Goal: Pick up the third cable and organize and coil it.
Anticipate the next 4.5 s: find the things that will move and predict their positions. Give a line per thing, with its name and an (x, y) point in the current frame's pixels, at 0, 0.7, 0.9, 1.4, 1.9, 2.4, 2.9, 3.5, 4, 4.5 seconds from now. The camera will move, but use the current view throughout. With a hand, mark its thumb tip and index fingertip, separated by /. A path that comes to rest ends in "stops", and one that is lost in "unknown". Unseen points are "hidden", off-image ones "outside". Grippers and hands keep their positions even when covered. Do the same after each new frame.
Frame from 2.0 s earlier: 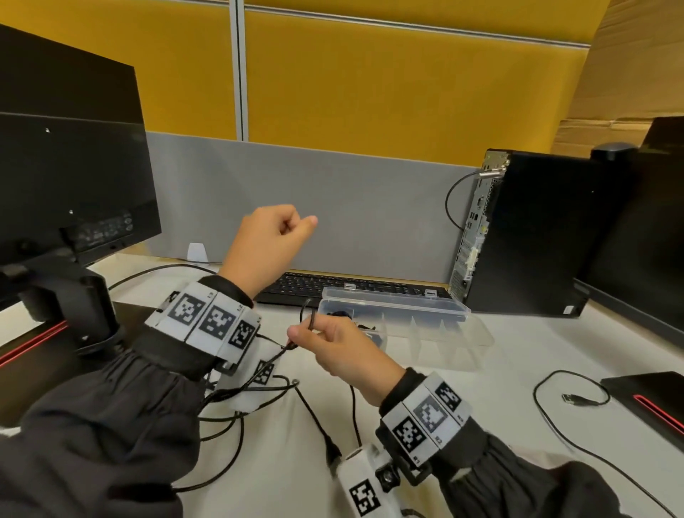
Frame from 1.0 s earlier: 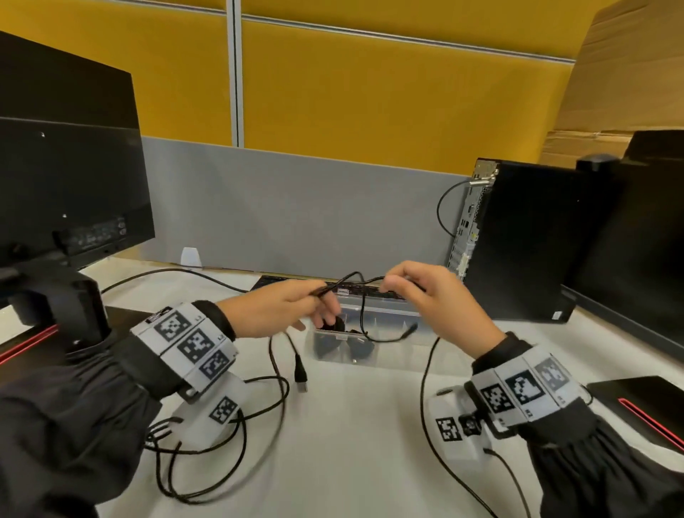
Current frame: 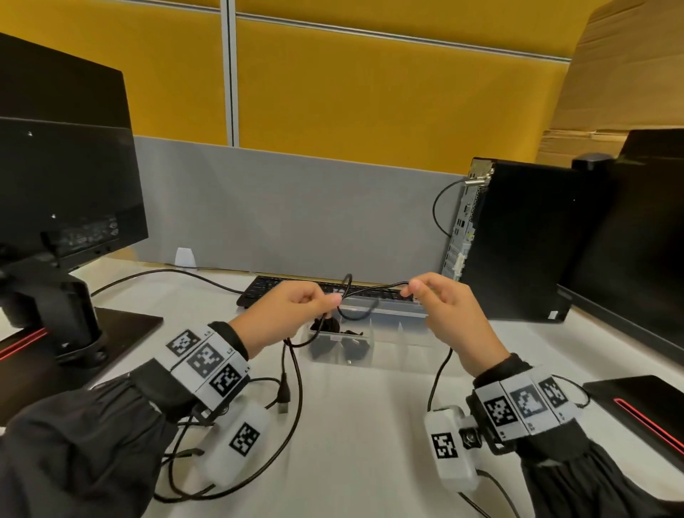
black USB cable: (438, 374) (429, 380) (429, 380) (440, 379) (429, 380) (473, 366) (441, 356) (471, 322) (349, 269) (410, 313)
black USB cable: (273, 454) (218, 441) (222, 450) (239, 441) (265, 472) (215, 429) (129, 384) stops
left hand: (342, 292)/(324, 314) (227, 263)/(224, 272) (229, 256)/(236, 256) (293, 332)/(287, 340) (297, 427)/(311, 400) (240, 347)/(243, 346) (416, 311)/(424, 308) (336, 303)/(332, 327) (309, 283)/(331, 288) (311, 294)/(323, 312)
right hand: (413, 277)/(401, 294) (432, 290)/(417, 298) (439, 290)/(423, 298) (455, 290)/(440, 298) (448, 286)/(432, 295) (538, 311)/(538, 314) (469, 254)/(447, 260) (509, 271)/(523, 250) (378, 272)/(369, 281) (303, 338)/(304, 355)

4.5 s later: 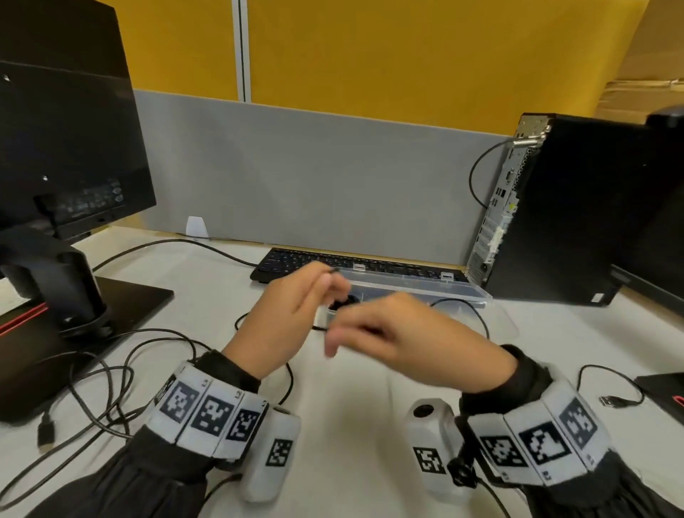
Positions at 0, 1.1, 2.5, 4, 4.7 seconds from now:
black USB cable: (454, 300) (333, 287) (301, 275) (356, 291) (356, 288)
left hand: (334, 273)/(347, 293) (319, 250)/(354, 256) (293, 266)/(297, 287) (364, 288)/(372, 305) (343, 267)/(365, 301)
right hand: (325, 326)/(326, 345) (348, 303)/(332, 319) (343, 301)/(346, 305) (374, 253)/(365, 272) (359, 299)/(363, 330)

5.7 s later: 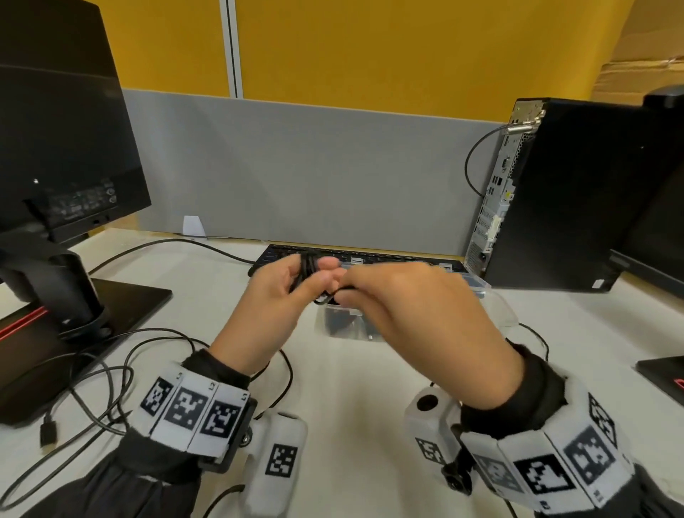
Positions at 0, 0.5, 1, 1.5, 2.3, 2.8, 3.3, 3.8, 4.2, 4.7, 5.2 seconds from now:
black USB cable: (310, 271) (317, 267) (325, 298) (268, 247) (276, 257) (284, 273) (246, 257) (218, 246) (294, 272) (323, 261) (340, 305)
left hand: (329, 268)/(344, 274) (312, 240)/(330, 263) (325, 251)/(355, 305) (246, 220)/(272, 212) (292, 255)/(288, 258) (306, 272)/(301, 284) (264, 251)/(267, 275) (239, 240)/(247, 262) (313, 267)/(311, 296) (331, 254)/(343, 253) (358, 286)/(351, 317)
right hand: (328, 284)/(323, 285) (351, 293)/(352, 305) (357, 259)/(359, 263) (315, 327)/(334, 325) (342, 320)/(356, 356) (407, 211)/(372, 180) (360, 287)/(393, 334) (441, 231)/(477, 263) (391, 261)/(402, 197) (344, 295)/(334, 305) (373, 249)/(372, 268)

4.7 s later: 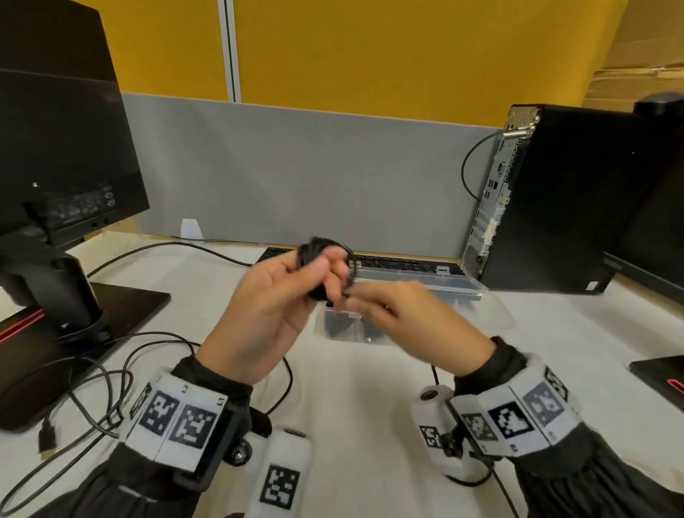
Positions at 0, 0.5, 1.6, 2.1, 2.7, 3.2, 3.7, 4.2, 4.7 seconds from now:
black USB cable: (324, 265) (341, 308) (334, 296) (333, 292) (342, 290) (330, 286) (342, 294) (308, 274) (320, 276)
left hand: (333, 258)/(345, 256) (359, 290)/(352, 320) (337, 292)/(344, 291) (330, 270)/(330, 296) (332, 267)/(358, 264) (327, 289)/(339, 289) (335, 278)/(339, 292) (304, 262)/(303, 278) (319, 266)/(316, 277)
right hand: (344, 298)/(334, 308) (373, 253)/(372, 272) (341, 282)/(345, 294) (363, 269)/(353, 290) (366, 260)/(346, 261) (319, 321)/(330, 263) (326, 286)/(323, 277) (352, 295)/(337, 287) (327, 292)/(325, 303)

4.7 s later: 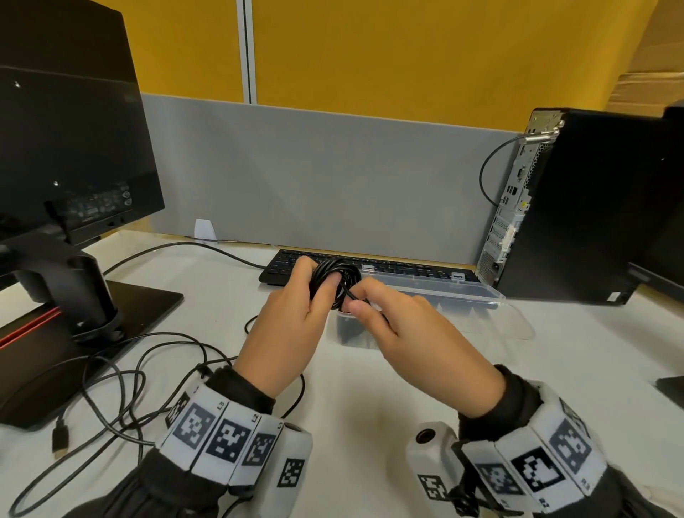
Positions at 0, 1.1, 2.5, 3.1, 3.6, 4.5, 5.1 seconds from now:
black USB cable: (337, 282) (356, 298) (330, 285) (335, 293) stops
left hand: (336, 271)/(332, 282) (352, 274)/(366, 281) (344, 276)/(346, 282) (355, 283)/(370, 274) (352, 276)/(355, 284) (357, 276)/(356, 271) (328, 259)/(337, 283)
right hand: (345, 299)/(342, 310) (368, 270)/(356, 271) (349, 294)/(352, 295) (354, 307)/(333, 297) (340, 291)/(335, 320) (343, 283)/(317, 291) (371, 279)/(359, 285)

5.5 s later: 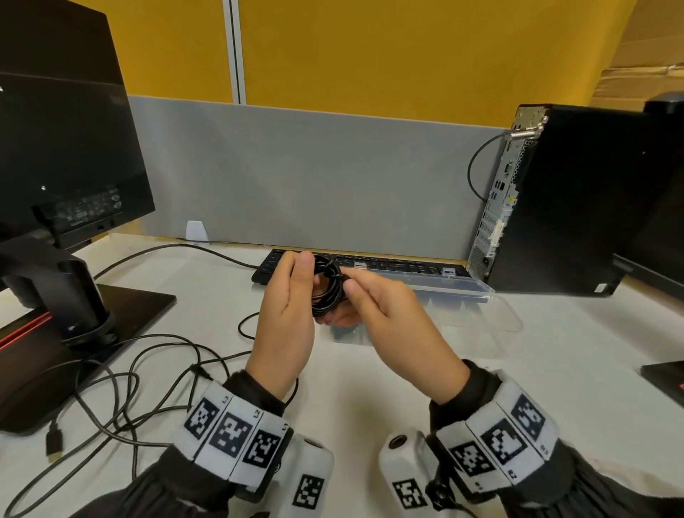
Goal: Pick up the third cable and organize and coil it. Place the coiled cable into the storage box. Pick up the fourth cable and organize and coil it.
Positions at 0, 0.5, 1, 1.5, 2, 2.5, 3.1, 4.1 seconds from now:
black USB cable: (326, 285) (351, 283) (428, 293) (423, 317) hidden hidden (422, 332) (422, 332)
black USB cable: (126, 397) (126, 397) (126, 397) (126, 397) (126, 397) (126, 397) (241, 389) (290, 356)
left hand: (308, 249)/(326, 276) (343, 255)/(355, 268) (414, 290)/(407, 272) (416, 305)/(415, 319) (425, 325)/(407, 336) (289, 278)/(281, 290) (287, 308)/(293, 319) (328, 290)/(298, 307)
right hand: (346, 279)/(321, 268) (352, 274)/(354, 274) (425, 286)/(429, 296) (417, 314)/(427, 319) (420, 319)/(417, 317) (303, 368)/(280, 346) (346, 222)/(355, 248) (486, 236)/(491, 269)

